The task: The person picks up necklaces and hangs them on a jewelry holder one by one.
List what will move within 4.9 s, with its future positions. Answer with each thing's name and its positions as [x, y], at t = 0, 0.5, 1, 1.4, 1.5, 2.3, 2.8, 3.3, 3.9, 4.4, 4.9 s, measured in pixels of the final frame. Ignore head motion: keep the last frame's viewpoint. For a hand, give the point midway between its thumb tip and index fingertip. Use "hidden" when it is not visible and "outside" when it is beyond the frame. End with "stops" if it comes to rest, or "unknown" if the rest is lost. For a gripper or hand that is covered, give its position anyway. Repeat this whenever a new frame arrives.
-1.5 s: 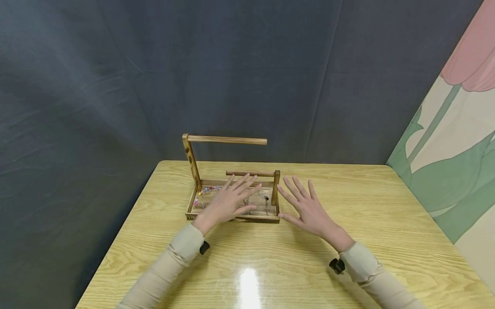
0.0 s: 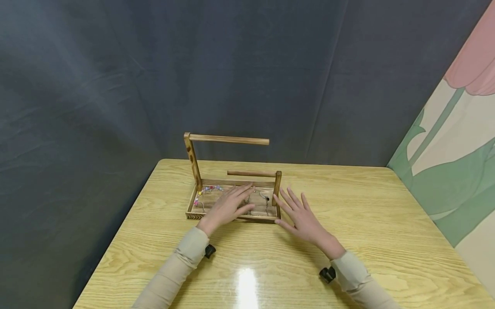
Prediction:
right hand: [281, 209] [280, 211] [279, 213] [277, 215] stops

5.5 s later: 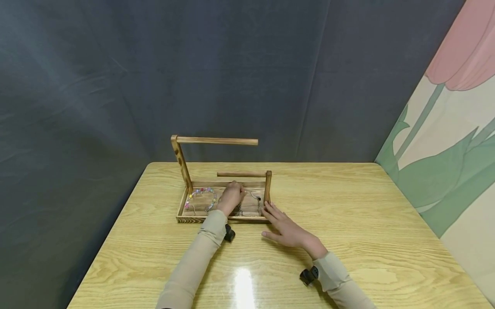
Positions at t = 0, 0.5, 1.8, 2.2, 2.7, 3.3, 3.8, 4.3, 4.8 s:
left hand: [250, 194] [249, 194] [254, 189] [257, 188] [259, 189] [260, 189] [260, 187] stops

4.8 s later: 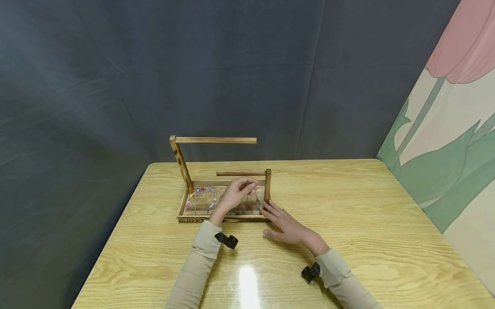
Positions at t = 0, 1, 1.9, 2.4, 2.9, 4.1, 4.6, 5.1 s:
thin silver chain necklace with dark charm: [252, 200] [252, 196] [251, 190] [248, 187] [244, 185] [234, 182] [227, 181] [222, 180]
left hand: [262, 184] [263, 178] [261, 170] [258, 166] [253, 164] [242, 162] [235, 159] [228, 157]

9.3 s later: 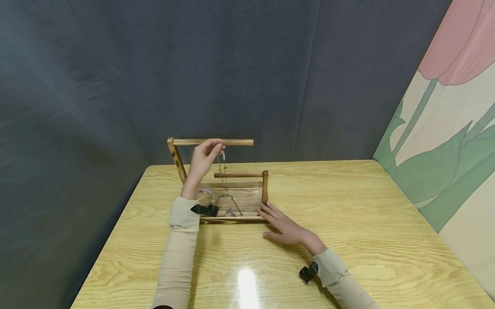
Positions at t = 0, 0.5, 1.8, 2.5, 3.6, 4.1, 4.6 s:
thin silver chain necklace with dark charm: [223, 168] [228, 169] [241, 169] [245, 170] [249, 166] [250, 164] [252, 162]
left hand: [228, 143] [233, 144] [250, 146] [254, 146] [260, 143] [259, 140] [261, 137]

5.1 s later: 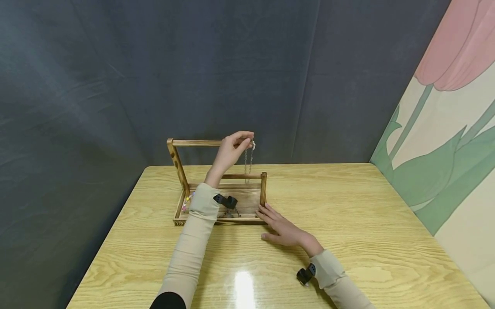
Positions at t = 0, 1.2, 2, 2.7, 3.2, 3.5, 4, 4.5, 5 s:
thin silver chain necklace with dark charm: [248, 161] [239, 161] [233, 162] [227, 162] [224, 162] [222, 162] [219, 162] [215, 162] [212, 161]
left hand: [258, 137] [247, 137] [241, 137] [233, 138] [230, 137] [227, 136] [224, 137] [219, 137] [215, 137]

